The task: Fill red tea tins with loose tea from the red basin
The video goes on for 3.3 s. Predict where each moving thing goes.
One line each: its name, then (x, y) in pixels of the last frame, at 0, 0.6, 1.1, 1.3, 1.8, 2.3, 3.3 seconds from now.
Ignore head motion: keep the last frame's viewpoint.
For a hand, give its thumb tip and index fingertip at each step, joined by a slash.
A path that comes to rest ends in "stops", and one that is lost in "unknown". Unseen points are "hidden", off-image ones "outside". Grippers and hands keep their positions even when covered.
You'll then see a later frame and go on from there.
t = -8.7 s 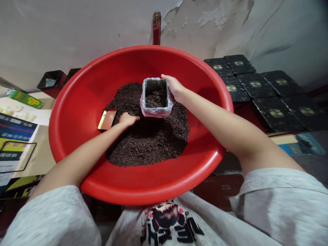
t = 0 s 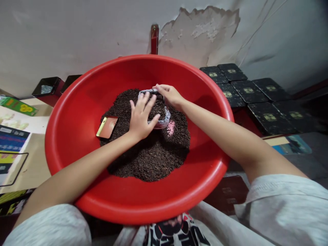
red tea tin: (158, 113) (158, 113) (158, 113) (158, 113) (158, 113) (158, 113) (136, 116)
clear plastic liner bag: (158, 109) (158, 109) (158, 109) (158, 109) (158, 109) (148, 103) (135, 104)
left hand: (159, 115)/(157, 96) (155, 115)/(155, 94) (165, 124)/(165, 105) (165, 123)/(167, 115) (140, 106)/(144, 114) (132, 96)/(133, 97) (129, 89)/(120, 88)

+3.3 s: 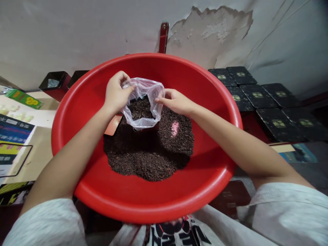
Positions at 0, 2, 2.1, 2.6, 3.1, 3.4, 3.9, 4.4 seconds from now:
red tea tin: (143, 115) (154, 112) (159, 113) (155, 112) (153, 112) (152, 113) (154, 114) (156, 114)
clear plastic liner bag: (143, 103) (156, 97) (161, 96) (153, 92) (152, 99) (153, 100) (155, 101) (157, 103)
left hand: (137, 87)/(129, 86) (149, 107)/(150, 94) (150, 117)/(153, 98) (147, 102)/(146, 98) (149, 104)/(151, 96) (150, 105)/(151, 92) (153, 107)/(150, 102) (155, 116)/(156, 105)
right hand: (153, 99)/(157, 100) (175, 87)/(170, 96) (178, 82)/(172, 91) (152, 109)/(167, 79) (154, 107)/(153, 101) (158, 103)/(152, 101) (160, 96)/(152, 98) (156, 94)/(160, 97)

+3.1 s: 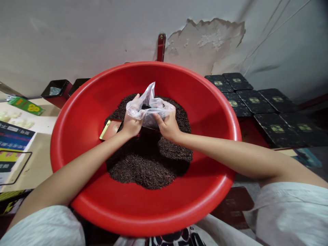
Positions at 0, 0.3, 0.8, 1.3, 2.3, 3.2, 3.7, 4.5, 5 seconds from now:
red tea tin: (151, 120) (151, 121) (153, 121) (155, 121) (155, 124) (156, 124) (156, 122) (153, 121) (152, 120)
clear plastic liner bag: (150, 107) (151, 107) (154, 108) (155, 110) (153, 113) (154, 118) (156, 117) (147, 118) (148, 116)
left hand: (148, 111)/(149, 103) (149, 112)/(150, 100) (152, 114)/(149, 108) (154, 122)/(155, 112) (150, 117)/(155, 111) (160, 126)/(155, 120) (155, 131)/(156, 117) (150, 130)/(147, 123) (132, 112)/(130, 112)
right hand: (152, 114)/(152, 108) (157, 111)/(151, 108) (158, 104)/(151, 105) (155, 101)/(158, 104) (152, 114)/(148, 113) (153, 107)/(154, 105) (163, 104)/(161, 102) (151, 131)/(146, 112) (153, 129)/(142, 113)

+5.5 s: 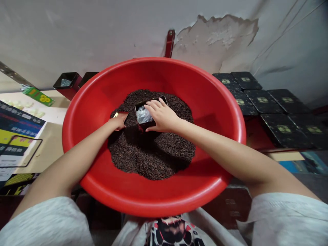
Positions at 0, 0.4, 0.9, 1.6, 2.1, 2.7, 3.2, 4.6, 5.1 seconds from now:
red tea tin: (150, 116) (150, 116) (155, 117) (158, 119) (158, 119) (157, 116) (155, 117) (157, 118) (161, 117)
black tin lid with gold emblem: (120, 118) (115, 83) (153, 103) (151, 107) (153, 105) (157, 106) (154, 112) (157, 113) (161, 111)
clear plastic liner bag: (145, 114) (146, 114) (163, 116) (164, 116) (164, 116) hidden hidden hidden hidden
left hand: (127, 128)/(128, 122) (108, 84)/(108, 89) (139, 97)/(143, 103) (144, 99)/(142, 100) (150, 116)/(141, 93) (155, 127)/(140, 94) (157, 130)/(142, 96) (143, 101)/(152, 106) unknown
right hand: (146, 129)/(145, 106) (152, 106)/(150, 105) (161, 102)/(160, 97) (162, 89)/(155, 94) (163, 90)/(157, 86) (162, 100)/(157, 94) (154, 129)/(147, 101) (163, 94)/(162, 104) (157, 103)/(161, 104)

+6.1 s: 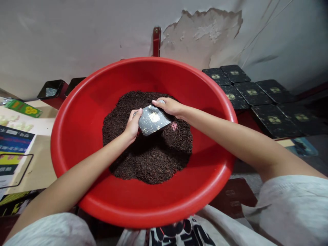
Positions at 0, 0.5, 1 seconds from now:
left hand: (143, 109)/(141, 114) (159, 132)/(158, 112) (152, 133)/(151, 108)
right hand: (151, 102)/(156, 109) (154, 95)/(155, 108) unknown

